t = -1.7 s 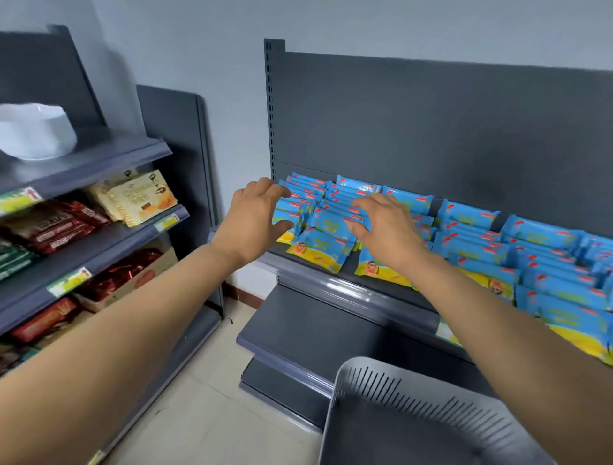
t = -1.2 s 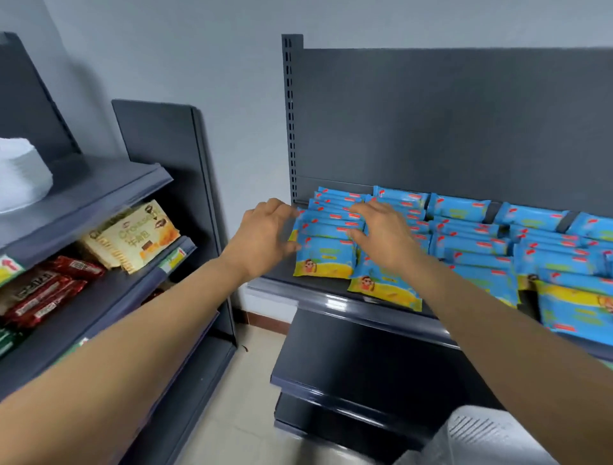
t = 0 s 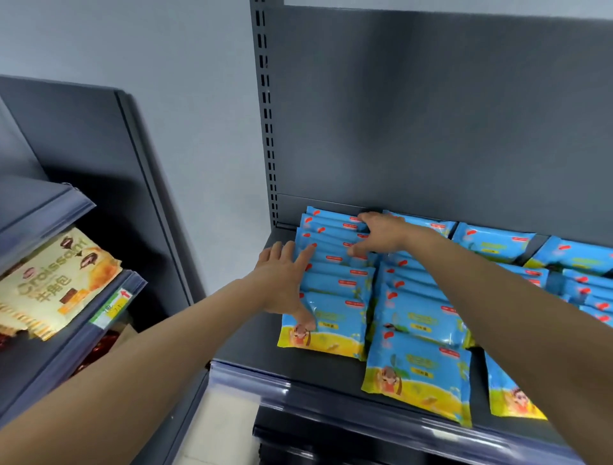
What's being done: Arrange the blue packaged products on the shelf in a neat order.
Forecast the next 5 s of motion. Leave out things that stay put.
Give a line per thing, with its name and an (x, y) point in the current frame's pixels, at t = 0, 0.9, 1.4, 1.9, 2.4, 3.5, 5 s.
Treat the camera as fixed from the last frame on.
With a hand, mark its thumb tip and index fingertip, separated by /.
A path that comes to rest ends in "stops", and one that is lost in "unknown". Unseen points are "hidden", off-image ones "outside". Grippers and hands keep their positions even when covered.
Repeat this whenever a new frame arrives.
stack of blue wipe packs: (330, 283) (326, 254) (321, 241) (321, 242) (316, 243) (315, 242) (318, 238)
stack of blue wipe packs: (418, 312) (418, 312) (418, 312) (418, 312) (418, 312) (418, 312) (407, 257)
left hand: (316, 324)/(315, 241) (312, 281)/(302, 228) (311, 272)/(291, 197) (311, 273)/(294, 199) (307, 269)/(303, 214) (300, 277)/(289, 213) (391, 288)/(389, 252)
right hand: (345, 251)/(358, 217) (327, 221)/(356, 203) (334, 212)/(340, 218) (339, 194)/(334, 210) (319, 223)/(330, 220) (356, 246)/(375, 209) (425, 231)/(435, 212)

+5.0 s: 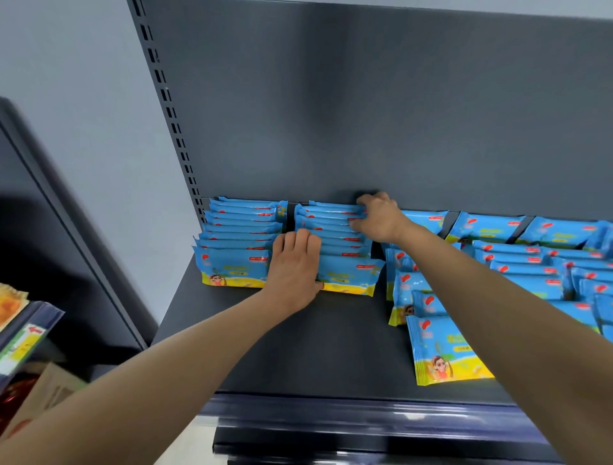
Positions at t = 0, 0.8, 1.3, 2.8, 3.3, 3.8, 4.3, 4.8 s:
stack of blue wipe packs: (335, 247) (334, 249) (333, 247) (332, 247) (332, 248) (330, 249) (330, 250) (324, 257)
left hand: (322, 279)/(315, 245) (328, 276)/(315, 220) (330, 276)/(316, 217) (323, 275)/(314, 222) (322, 277)/(314, 222) (320, 274)/(310, 222) (317, 277)/(309, 219) (256, 272)/(262, 220)
right hand: (349, 220)/(358, 200) (367, 211)/(366, 213) (363, 222)/(355, 222) (354, 210)/(358, 220) (352, 226)/(356, 228) (366, 224)/(363, 222) (352, 267)/(359, 244) (349, 268)/(360, 256)

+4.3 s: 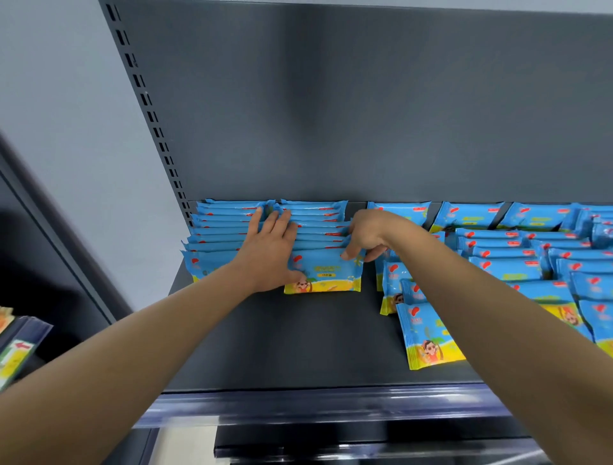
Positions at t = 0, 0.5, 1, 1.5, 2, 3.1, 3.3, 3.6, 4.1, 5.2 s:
stack of blue wipe packs: (412, 286) (412, 286) (412, 286) (412, 286) (412, 286) (412, 286) (412, 286) (412, 286) (435, 278) (431, 267)
left hand: (308, 272)/(297, 216) (247, 271)/(251, 220) (233, 267)/(248, 226) (233, 265)/(249, 221) (234, 265)/(244, 222) (319, 278)/(312, 222) (316, 277)/(309, 218) (347, 261)/(338, 213) (437, 336)/(428, 260) (425, 295)/(402, 256)
right hand: (342, 260)/(348, 238) (339, 262)/(349, 250) (340, 254)/(352, 241) (334, 253)/(349, 244) (334, 261)/(344, 233) (375, 221)/(372, 212) (346, 217)/(345, 208) (379, 202)/(373, 192) (413, 231)/(409, 226) (393, 233)/(402, 232)

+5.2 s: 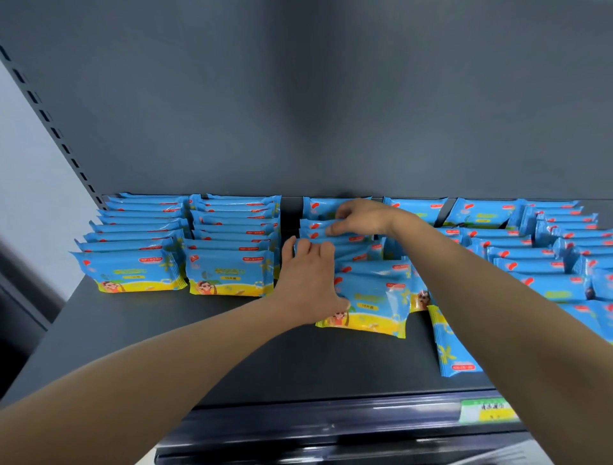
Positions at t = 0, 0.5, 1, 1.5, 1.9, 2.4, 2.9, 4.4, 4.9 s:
stack of blue wipe packs: (352, 268) (336, 245) (330, 242) (325, 243) (323, 243) (325, 242) (320, 240) (322, 243) (325, 243)
left hand: (350, 299)/(329, 256) (334, 278)/(321, 220) (320, 268)/(320, 226) (320, 270)/(313, 221) (310, 277)/(303, 228) (312, 275)/(314, 226) (317, 269)/(303, 227) (295, 280)/(288, 208) (317, 267)/(293, 205)
right hand: (324, 230)/(337, 229) (367, 199)/(362, 195) (356, 198)/(350, 201) (355, 225)/(362, 232) (354, 215)/(354, 223) (350, 219)/(363, 235) (336, 214)/(348, 228) (326, 264)/(339, 205) (351, 222)/(349, 225)

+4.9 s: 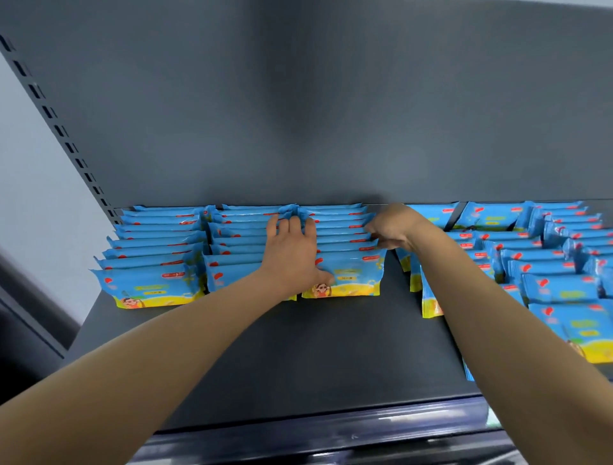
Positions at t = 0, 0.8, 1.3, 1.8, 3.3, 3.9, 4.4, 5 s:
stack of blue wipe packs: (447, 274) (447, 274) (447, 274) (447, 274) (462, 286) (451, 279) stops
left hand: (337, 275)/(310, 214) (339, 276)/(308, 217) (338, 274)/(314, 211) (346, 283)/(336, 230) (495, 338)/(464, 259) (482, 321)/(444, 254) (482, 319)/(445, 254) (480, 312)/(447, 259)
right hand: (367, 229)/(365, 233) (379, 208)/(369, 205) (378, 205)/(363, 197) (407, 233)/(403, 218) (467, 241)/(462, 217) (430, 240)/(431, 242) (426, 241)/(444, 246) (435, 244)/(457, 243)

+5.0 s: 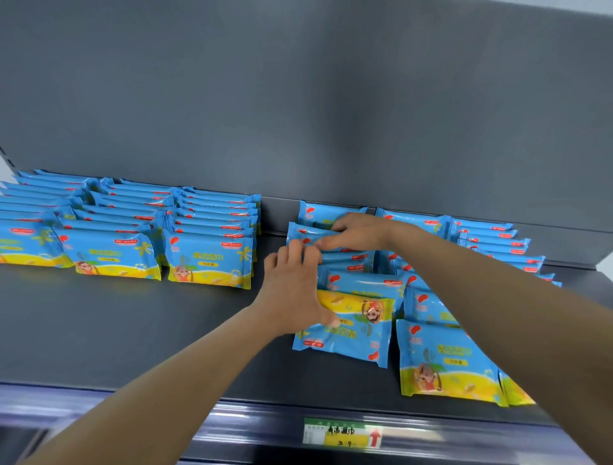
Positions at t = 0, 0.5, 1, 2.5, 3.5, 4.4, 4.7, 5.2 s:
stack of blue wipe packs: (338, 280) (319, 257) (319, 255) (307, 251) (299, 241) (294, 242) stops
left hand: (340, 319)/(319, 258) (313, 281)/(302, 225) (307, 277)/(303, 215) (294, 299)/(306, 227) (284, 268)/(272, 211) (293, 266)/(273, 206) (293, 264)/(270, 206) (278, 270)/(265, 210)
right hand: (312, 241)/(343, 245) (312, 212)/(317, 215) (357, 215)/(354, 204) (316, 272)/(339, 250) (330, 203)/(347, 207) (331, 203)/(319, 216) (328, 213)/(319, 220) (305, 259)/(325, 244)

